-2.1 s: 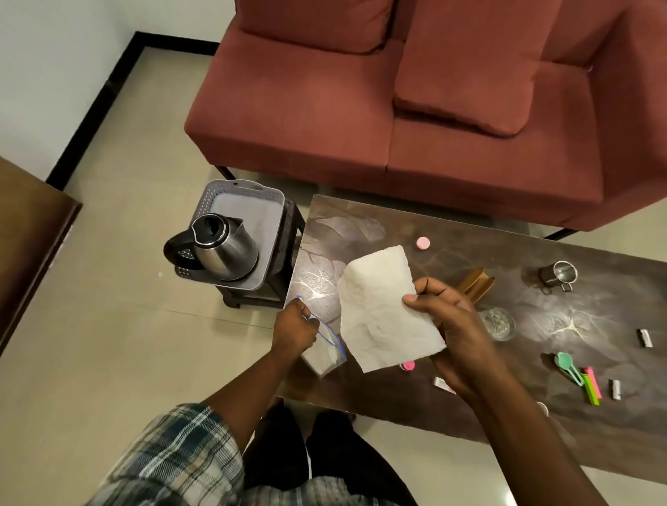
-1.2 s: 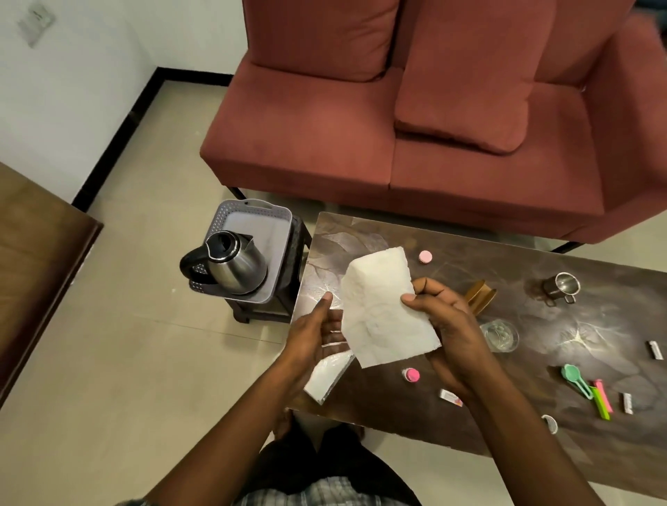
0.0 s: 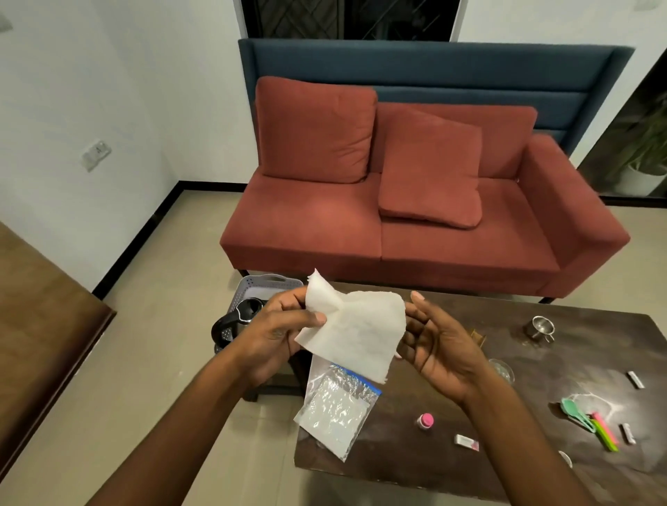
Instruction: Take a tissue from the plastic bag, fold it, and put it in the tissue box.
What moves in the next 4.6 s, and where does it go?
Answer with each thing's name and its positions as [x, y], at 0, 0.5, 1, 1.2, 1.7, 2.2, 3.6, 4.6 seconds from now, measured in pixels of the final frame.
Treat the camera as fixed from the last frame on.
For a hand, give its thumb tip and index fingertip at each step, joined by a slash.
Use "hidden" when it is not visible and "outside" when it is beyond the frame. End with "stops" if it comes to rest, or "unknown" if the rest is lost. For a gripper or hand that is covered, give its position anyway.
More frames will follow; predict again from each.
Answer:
white paper tissue: [354, 327] [365, 305] [387, 289] [390, 292] [401, 286] [427, 275] [510, 291] [495, 328]
left hand: [324, 320]/[338, 298] [330, 296]/[336, 279] [327, 283]/[323, 264] [329, 291]/[324, 257] [329, 270]/[330, 261] [359, 254]/[358, 248] [480, 301]/[481, 288] [485, 343]/[488, 340]
right hand: [410, 296]/[387, 306] [427, 292]/[415, 276] [449, 280]/[439, 257] [452, 278]/[445, 256] [469, 261]/[466, 258] [499, 247]/[489, 235] [546, 306]/[546, 300] [512, 325]/[504, 321]

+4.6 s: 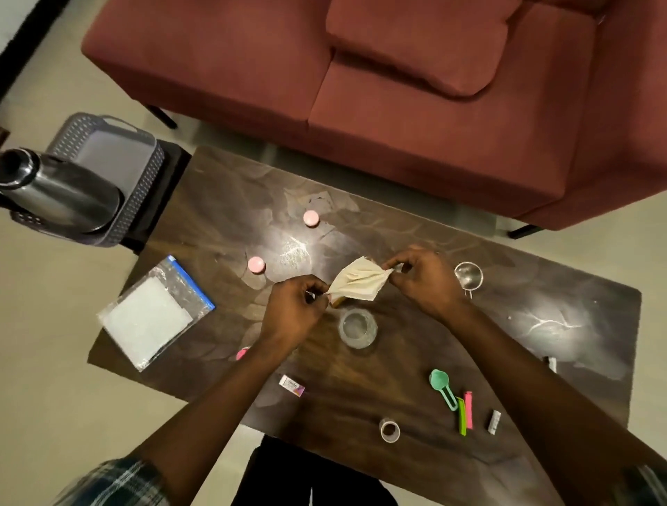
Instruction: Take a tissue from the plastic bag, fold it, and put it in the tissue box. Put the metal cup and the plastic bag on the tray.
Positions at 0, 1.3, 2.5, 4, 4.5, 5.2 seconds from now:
white paper tissue: [359, 280] [357, 278] [406, 310] [402, 321] [405, 329] [405, 337]
wooden tissue holder: [340, 298] [359, 285] [397, 315] [392, 322] [395, 330] [397, 327]
left hand: [329, 298]/[331, 296] [341, 303]/[328, 273] [367, 290]/[376, 271] [347, 305]/[355, 284] [329, 309]/[335, 291] [268, 308]/[265, 284]
right hand: [393, 278]/[382, 270] [381, 283]/[365, 251] [404, 330]/[425, 323] [387, 338]/[418, 334] [410, 349]/[425, 344] [295, 343]/[305, 322]

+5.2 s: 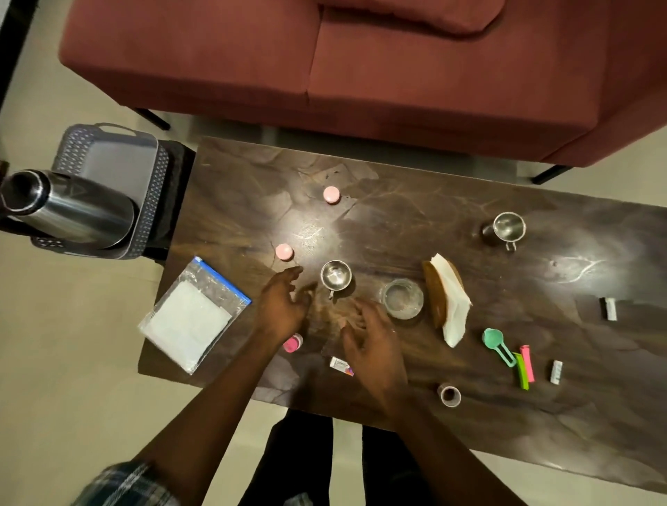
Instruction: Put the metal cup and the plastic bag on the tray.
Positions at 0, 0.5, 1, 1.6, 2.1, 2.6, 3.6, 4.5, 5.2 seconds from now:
small steel cup with handle: [336, 276] [335, 276] [326, 276] [158, 300] outside outside [82, 147] [90, 146] [90, 148]
left hand: [309, 292]/[301, 268] [320, 275]/[321, 262] [309, 281]/[317, 265] [131, 309]/[137, 290] outside outside [55, 147]/[76, 151] [71, 158]/[81, 159] [80, 115]/[93, 107]
right hand: [346, 322]/[351, 300] [342, 284]/[357, 273] [338, 282]/[339, 265] [173, 300]/[182, 276] outside/[2, 246] outside [87, 146]/[103, 145] [89, 145]/[108, 142] [137, 145]/[143, 143]

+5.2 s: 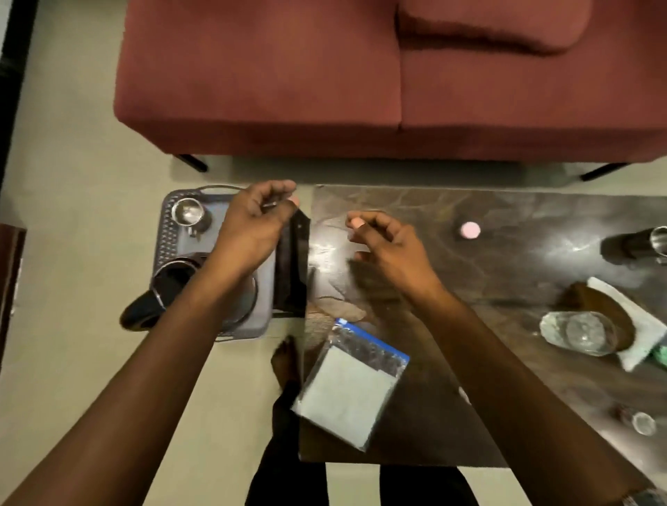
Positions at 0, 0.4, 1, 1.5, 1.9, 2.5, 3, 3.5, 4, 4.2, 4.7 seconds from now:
small steel cup with handle: [648, 244] [648, 244] [648, 244] [653, 242] [645, 233] [501, 196] [332, 183] [235, 190] [221, 212] stops
left hand: [293, 199]/[293, 186] [505, 230]/[503, 218] [629, 242]/[623, 231] [655, 252]/[652, 251] [646, 237]/[643, 230] [492, 197]/[490, 187] [309, 182]/[313, 182] [217, 203]/[223, 198] [207, 227]/[213, 212] [208, 230]/[212, 216] [210, 226]/[208, 218]
right hand: [357, 224]/[349, 219] [575, 215]/[560, 208] outside outside/[666, 235] outside/[663, 229] [528, 201]/[517, 204] [348, 184]/[340, 186] [245, 193]/[233, 200] [230, 214]/[222, 218] [230, 214]/[223, 215] [231, 213]/[231, 214]

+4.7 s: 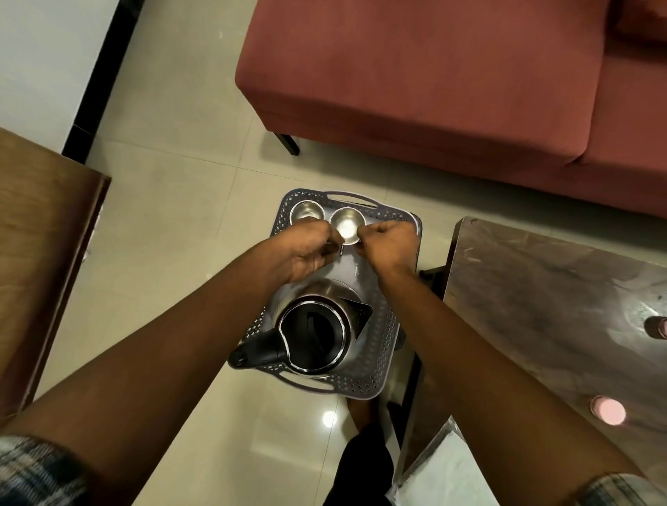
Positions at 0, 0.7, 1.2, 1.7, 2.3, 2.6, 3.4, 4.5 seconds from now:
clear zip bag of tissues with blue seal: [445, 472] [445, 472] [445, 472] [445, 472] [456, 460] [443, 451] [496, 503] hidden
left hand: [338, 247]/[343, 239] [341, 246]/[344, 240] [382, 265]/[383, 249] outside/[492, 485] [493, 494]/[479, 455] [474, 465]/[463, 448] outside/[492, 487] unknown
right hand: [361, 233]/[359, 233] [367, 239]/[367, 234] [446, 325]/[443, 311] outside outside/[578, 494] [548, 486]/[559, 459] outside unknown

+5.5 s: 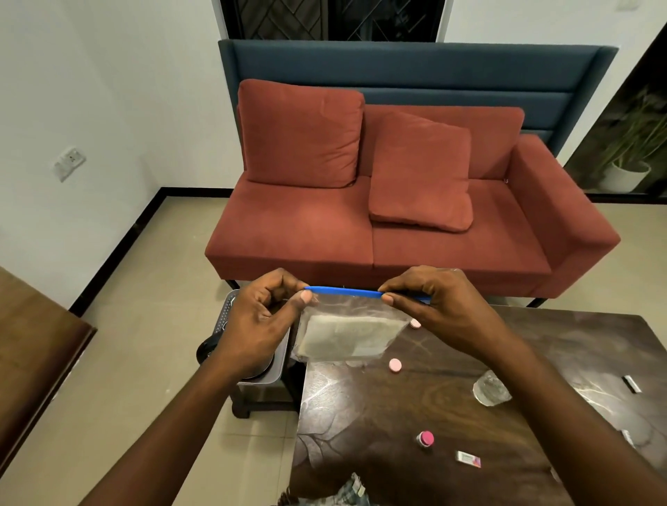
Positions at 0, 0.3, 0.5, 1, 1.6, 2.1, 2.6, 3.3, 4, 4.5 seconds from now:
clear zip bag of tissues with blue seal: [351, 324] [341, 324] [338, 321] [303, 311] [238, 260] [241, 253] [239, 294] [242, 280] [248, 271] [252, 274]
left hand: [310, 291]/[307, 296] [288, 286]/[289, 290] [285, 288]/[286, 292] [255, 266]/[257, 271] [196, 243]/[192, 227] [218, 261]/[218, 259] [217, 300]/[217, 298] [220, 287]/[222, 283] [229, 275]/[230, 272] [229, 282]/[231, 280]
right hand: [388, 296]/[380, 288] [403, 297]/[395, 288] [401, 298]/[393, 289] [361, 312]/[358, 288] [280, 260]/[279, 264] [270, 254]/[271, 258] [264, 297]/[263, 298] [268, 280]/[266, 280] [271, 278]/[267, 279] [275, 282]/[274, 284]

